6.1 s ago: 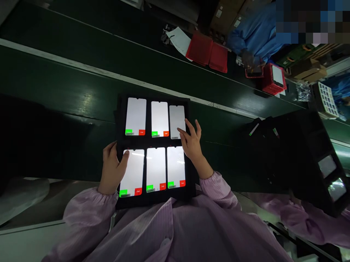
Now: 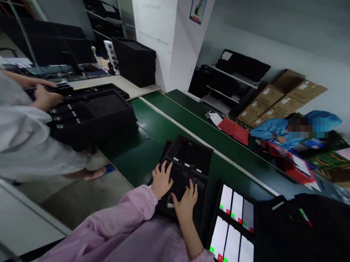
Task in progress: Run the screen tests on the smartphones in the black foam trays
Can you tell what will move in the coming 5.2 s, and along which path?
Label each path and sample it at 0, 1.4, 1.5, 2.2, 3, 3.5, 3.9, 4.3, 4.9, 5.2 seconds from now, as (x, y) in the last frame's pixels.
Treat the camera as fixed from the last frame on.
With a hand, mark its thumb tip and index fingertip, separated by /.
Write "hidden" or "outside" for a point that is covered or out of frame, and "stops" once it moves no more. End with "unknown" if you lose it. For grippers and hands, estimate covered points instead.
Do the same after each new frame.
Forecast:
left hand: (168, 178)/(171, 163) (174, 176)/(172, 160) (174, 176)/(173, 159) (159, 180)/(158, 165) (158, 170)/(156, 162) (147, 185)/(148, 176) (148, 197)/(148, 176) (149, 203)/(148, 175) (149, 194)/(148, 174) (149, 189)/(147, 173)
right hand: (172, 189)/(181, 185) (190, 197)/(202, 194) (190, 196)/(202, 190) (188, 206)/(190, 197) (188, 205)/(186, 203) (198, 204)/(201, 198) (175, 222)/(172, 217) (184, 218)/(180, 210) (197, 220)/(191, 217) (195, 213)/(190, 209)

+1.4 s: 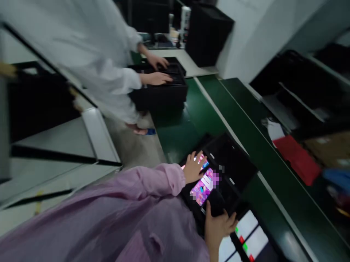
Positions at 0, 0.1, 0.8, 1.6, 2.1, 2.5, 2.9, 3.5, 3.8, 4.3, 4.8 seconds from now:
left hand: (202, 172)/(206, 156) (202, 172)/(207, 155) (188, 168)/(191, 153) (190, 158)/(189, 150) (177, 166)/(180, 159) (174, 176)/(180, 158) (173, 181)/(179, 158) (176, 174)/(180, 157) (177, 170)/(180, 155) (178, 168)/(180, 154) unknown
right hand: (209, 200)/(221, 205) (210, 199)/(223, 201) (205, 207)/(209, 200) (205, 206)/(203, 202) (215, 213)/(218, 207) (189, 212)/(187, 205) (198, 214)/(196, 205) (209, 226)/(203, 218) (210, 219)/(205, 210) (207, 223)/(200, 219) (205, 212)/(206, 204)

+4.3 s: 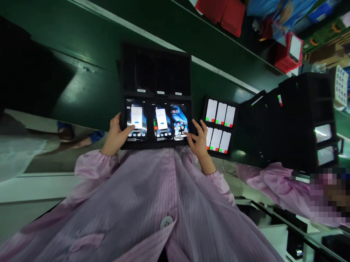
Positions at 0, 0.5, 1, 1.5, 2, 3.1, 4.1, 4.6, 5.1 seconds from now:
right hand: (186, 134)/(182, 137) (180, 130)/(178, 125) (180, 129)/(179, 123) (180, 130)/(178, 124) (181, 129)/(180, 122) (164, 128)/(162, 122) (168, 124)/(165, 118) (159, 122)/(159, 113) (179, 118)/(176, 115)

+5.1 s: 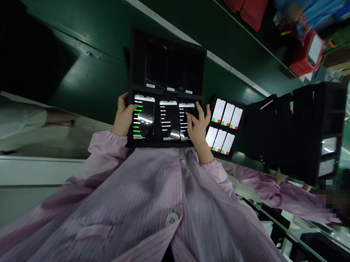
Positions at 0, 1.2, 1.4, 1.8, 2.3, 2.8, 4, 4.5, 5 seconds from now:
right hand: (186, 117)/(182, 113) (176, 121)/(173, 114) (185, 120)/(182, 115) (188, 122)/(183, 116) (187, 137)/(181, 136) (169, 140)/(166, 137) (170, 139)/(166, 133) (188, 136)/(182, 131) (195, 119)/(191, 113)

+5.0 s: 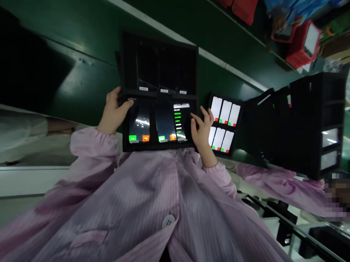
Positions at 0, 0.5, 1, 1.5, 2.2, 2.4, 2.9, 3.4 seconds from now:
right hand: (191, 119)/(188, 113) (184, 88)/(188, 87) (184, 78)/(189, 77) (184, 78)/(191, 75) (177, 84)/(189, 77) (179, 88)/(193, 75) (181, 84)/(178, 74) (169, 79)/(173, 79)

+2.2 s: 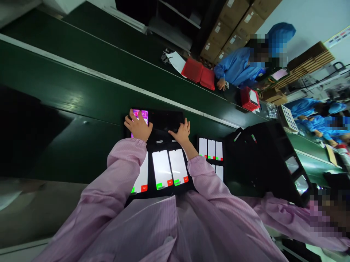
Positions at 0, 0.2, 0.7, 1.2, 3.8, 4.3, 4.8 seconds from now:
right hand: (167, 131)/(176, 124) (169, 134)/(179, 123) (171, 131)/(167, 124) (160, 128)/(164, 127) (163, 140)/(159, 141) (171, 136)/(167, 135) (179, 140)/(175, 141)

